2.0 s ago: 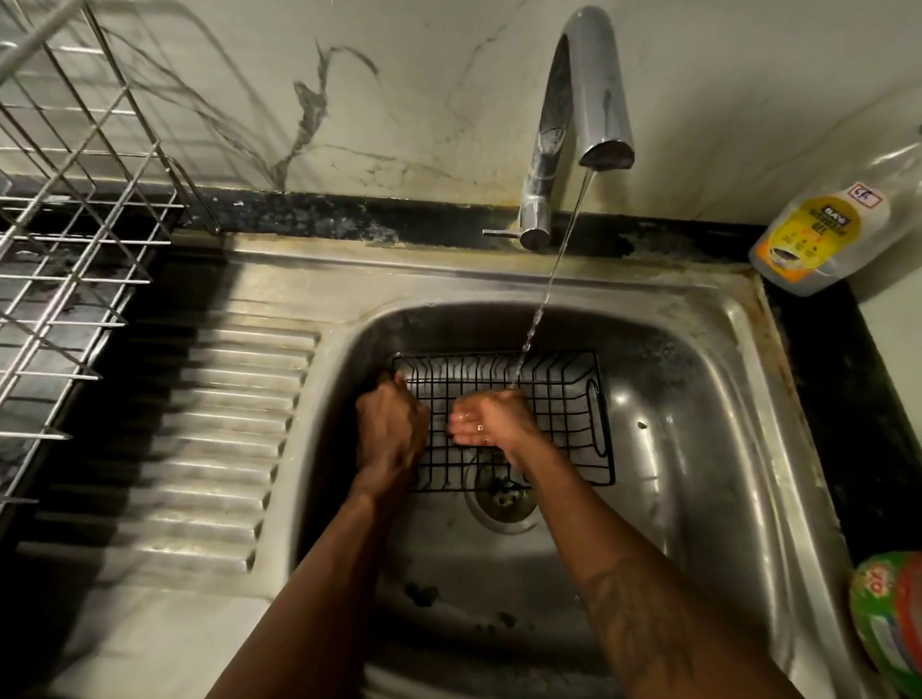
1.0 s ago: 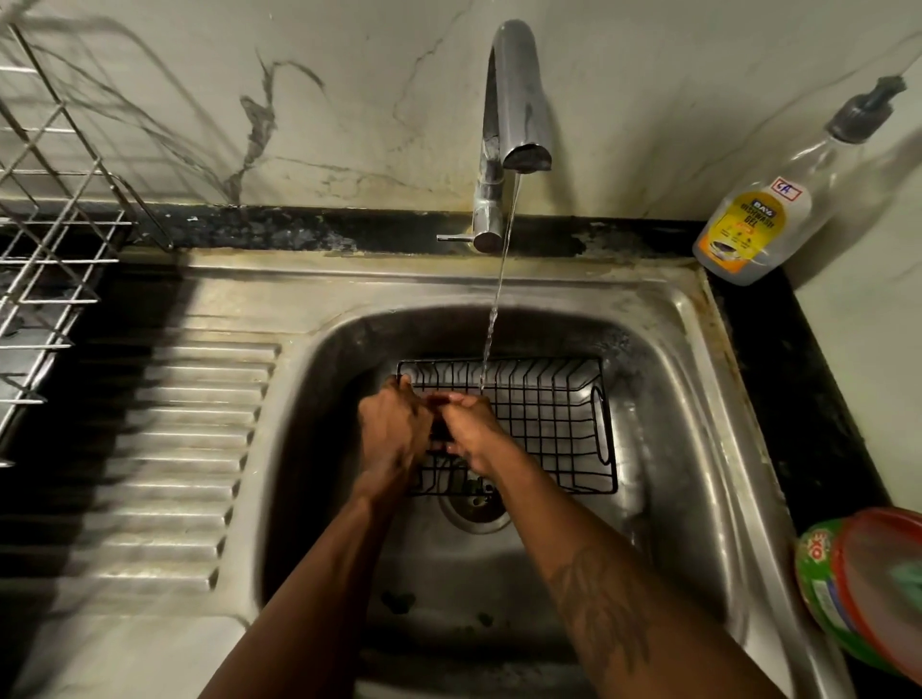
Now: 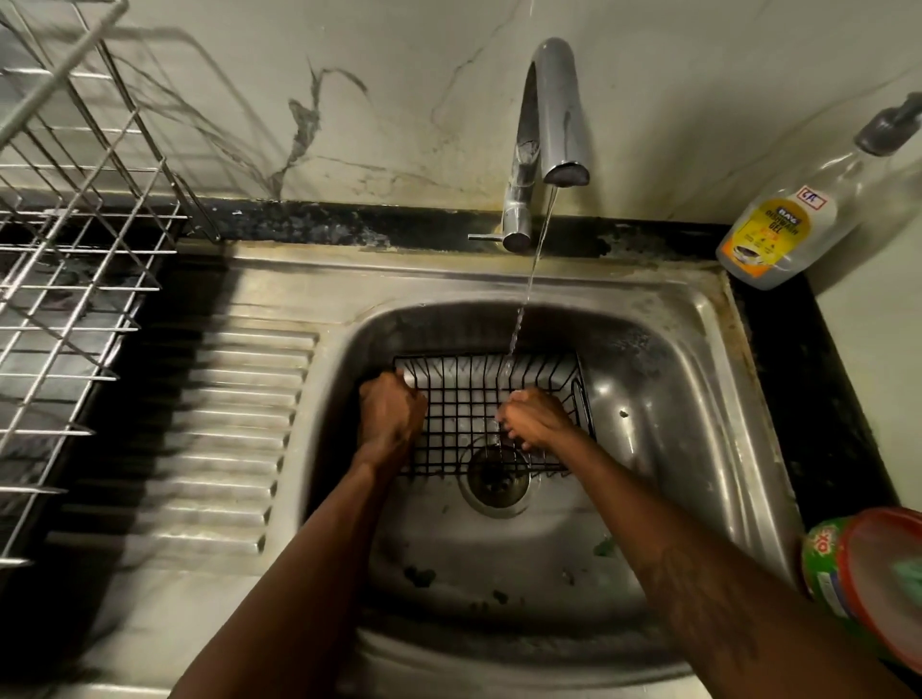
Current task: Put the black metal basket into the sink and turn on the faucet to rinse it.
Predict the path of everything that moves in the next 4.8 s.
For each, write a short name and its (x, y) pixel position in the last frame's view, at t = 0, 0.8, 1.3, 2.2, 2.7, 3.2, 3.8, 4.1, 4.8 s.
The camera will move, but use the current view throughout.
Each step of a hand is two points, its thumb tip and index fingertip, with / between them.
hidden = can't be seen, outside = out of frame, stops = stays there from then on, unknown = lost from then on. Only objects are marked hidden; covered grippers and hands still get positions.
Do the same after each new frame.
black wire basket: (491, 415) (532, 397) (536, 397) (515, 390) (503, 380) (534, 357) (522, 357) (521, 358) (517, 368)
left hand: (409, 394)/(413, 407) (448, 312)/(461, 359) (442, 303)/(456, 345) (424, 296)/(436, 349) (403, 303)/(408, 355) (472, 295)/(480, 330) (448, 277)/(458, 300) (447, 280)/(468, 303) (438, 287)/(451, 301)
right hand: (494, 410)/(498, 421) (477, 338)/(487, 361) (487, 331)/(496, 352) (502, 318)/(520, 352) (504, 303)/(554, 339) (504, 251)/(526, 306) (446, 282)/(470, 318) (459, 248)/(476, 290) (494, 301)/(480, 275)

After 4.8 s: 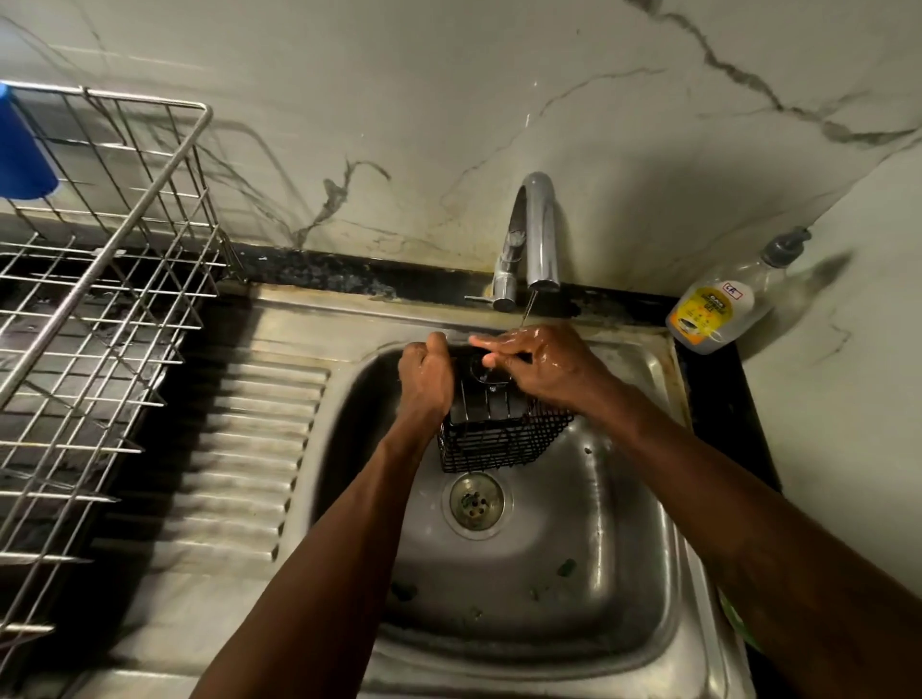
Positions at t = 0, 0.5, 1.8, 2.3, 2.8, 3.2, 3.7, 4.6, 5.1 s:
black wire basket: (500, 411) (499, 404) (522, 430) (507, 422) (495, 411) (495, 403) (481, 416) (500, 403) (492, 402)
left hand: (437, 339)/(448, 352) (429, 335)/(448, 353) (460, 342)/(478, 377) (438, 342)/(445, 357) (424, 326)/(423, 336) (444, 314)/(446, 329) (419, 338)/(422, 361) (445, 335)/(464, 376) (460, 315)/(472, 354)
right hand: (484, 356)/(474, 333) (460, 356)/(449, 337) (479, 340)/(489, 391) (492, 343)/(495, 396) (482, 330)/(479, 371) (534, 340)/(529, 376) (521, 357)/(543, 408) (502, 319)/(527, 370) (477, 318)/(482, 358)

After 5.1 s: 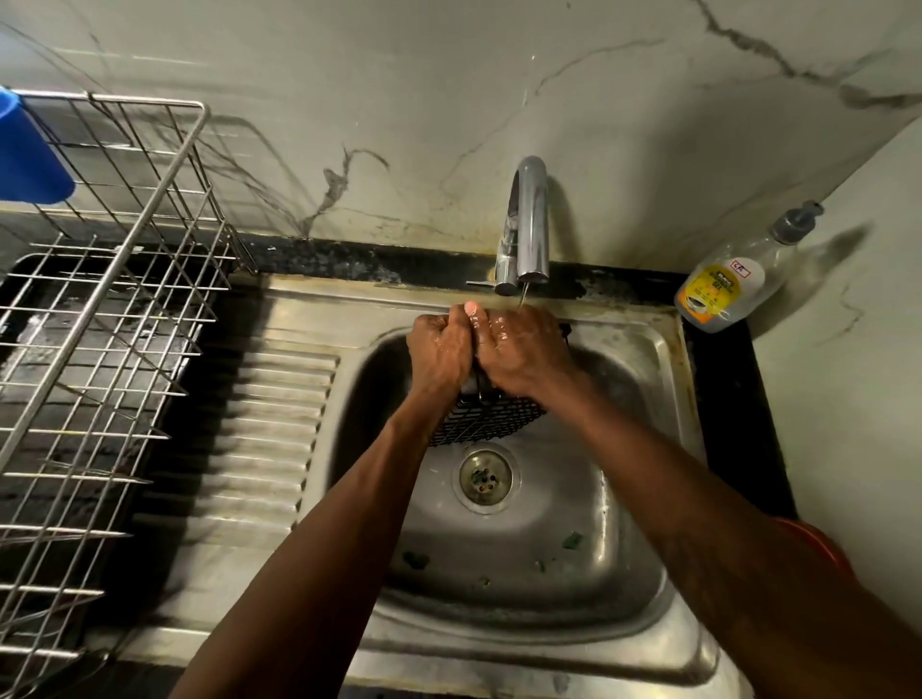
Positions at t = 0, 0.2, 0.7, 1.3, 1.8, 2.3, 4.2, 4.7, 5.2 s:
black wire basket: (493, 386) (505, 387) (486, 389) (503, 384) (510, 396) (489, 397) (487, 403) stops
left hand: (460, 302)/(472, 340) (486, 303)/(493, 339) (445, 318)/(447, 343) (459, 315)/(471, 335) (476, 336)/(492, 358) (450, 329)/(458, 352) unknown
right hand: (475, 305)/(483, 344) (497, 289)/(509, 311) (462, 293)/(486, 315) (497, 337)/(492, 347) (535, 320)/(522, 322) (464, 359)/(475, 382) (531, 359)/(532, 384) (517, 340)/(510, 371) (528, 351)/(545, 368)

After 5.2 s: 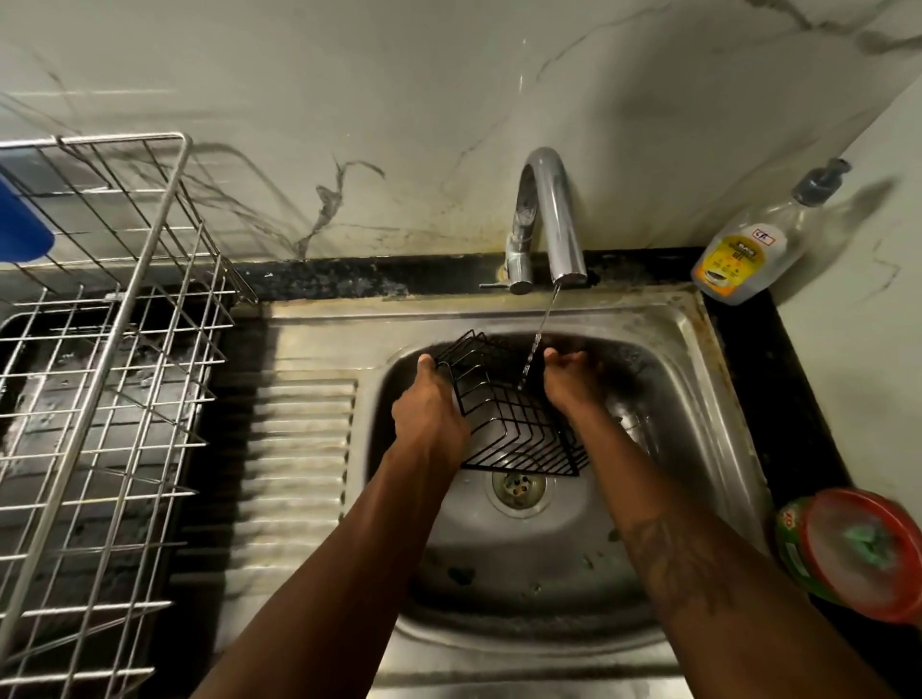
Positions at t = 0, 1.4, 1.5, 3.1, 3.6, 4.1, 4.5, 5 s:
left hand: (438, 420)/(417, 361) (451, 380)/(403, 355) (443, 380)/(399, 360) (442, 425)/(433, 426) unknown
right hand: (548, 347)/(565, 362) (485, 309)/(514, 339) (488, 320)/(507, 349) (442, 346)/(464, 351) (465, 348)/(478, 350) (507, 339)/(525, 358) (532, 344)/(516, 371) (524, 322)/(530, 361)

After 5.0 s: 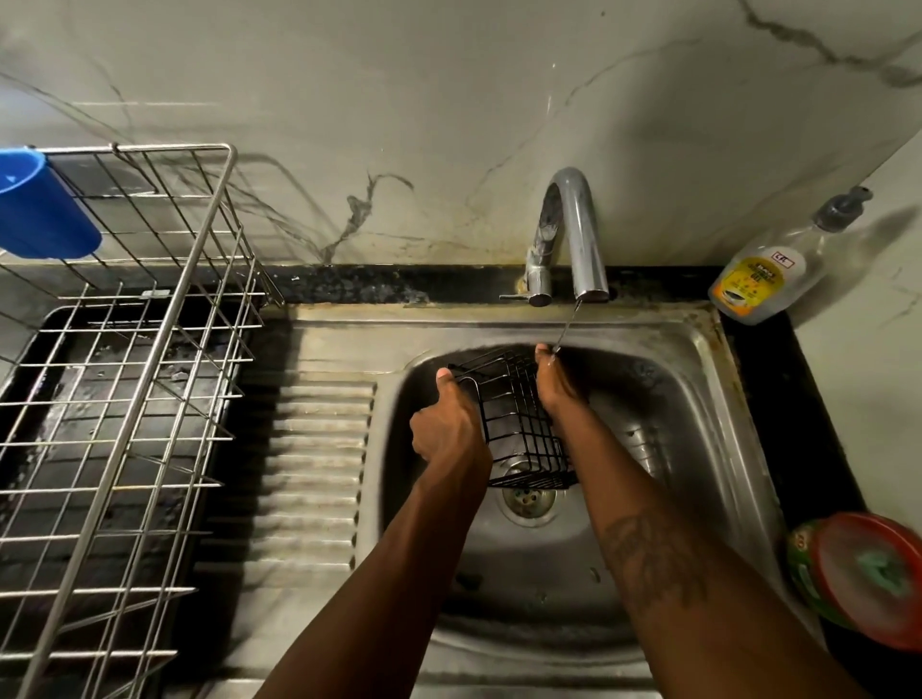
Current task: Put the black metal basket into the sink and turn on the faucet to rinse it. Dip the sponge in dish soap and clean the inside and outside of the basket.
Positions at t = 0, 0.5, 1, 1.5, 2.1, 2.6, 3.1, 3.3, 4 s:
black wire basket: (519, 418) (519, 418) (542, 418) (557, 435) (545, 442) (546, 445) (550, 452) stops
chrome faucet lever: (513, 295) (513, 295) (513, 295) (513, 295) (513, 298) (536, 301) hidden hidden hidden
left hand: (442, 371)/(434, 414) (461, 363)/(466, 399) (571, 358)/(584, 384) (521, 353)/(529, 359) (527, 309)/(527, 305) (553, 306)/(548, 302) (605, 393)/(605, 383) (686, 434)/(687, 441) (813, 574)/(838, 562)
right hand: (541, 334)/(545, 372) (517, 333)/(523, 356) (573, 360)/(562, 393) (614, 376)/(598, 382) (617, 396)/(600, 420) (608, 397)/(615, 399) (624, 418)/(626, 399) (711, 463)/(708, 460) (864, 572)/(826, 572)

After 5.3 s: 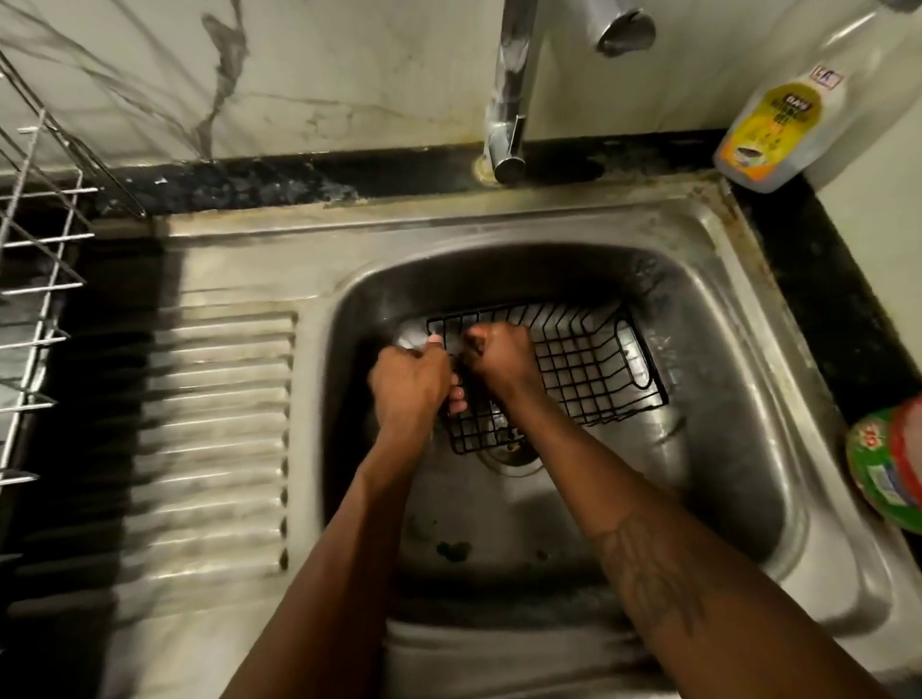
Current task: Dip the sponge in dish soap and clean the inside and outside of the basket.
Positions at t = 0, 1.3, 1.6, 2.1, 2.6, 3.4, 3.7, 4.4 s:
black wire basket: (547, 375) (547, 371) (545, 370) (541, 369) (540, 369) (530, 370) (529, 373) (521, 371)
small green scrub sponge: (468, 350) (455, 355) (458, 411) (469, 392) (488, 375) (512, 422) (506, 354) (525, 429)
left hand: (430, 337)/(444, 364) (428, 329)/(442, 355) (425, 330)/(439, 356) (424, 327)/(433, 355) (424, 329)/(435, 355) (416, 323)/(409, 349) (418, 322)/(409, 346) (412, 321)/(402, 346)
right hand: (468, 352)/(468, 362) (457, 359)/(460, 378) (462, 401)/(457, 404) (487, 390)/(470, 387) (500, 373)/(486, 369) (518, 423)/(509, 423) (515, 352)/(507, 352) (540, 428)/(531, 424)

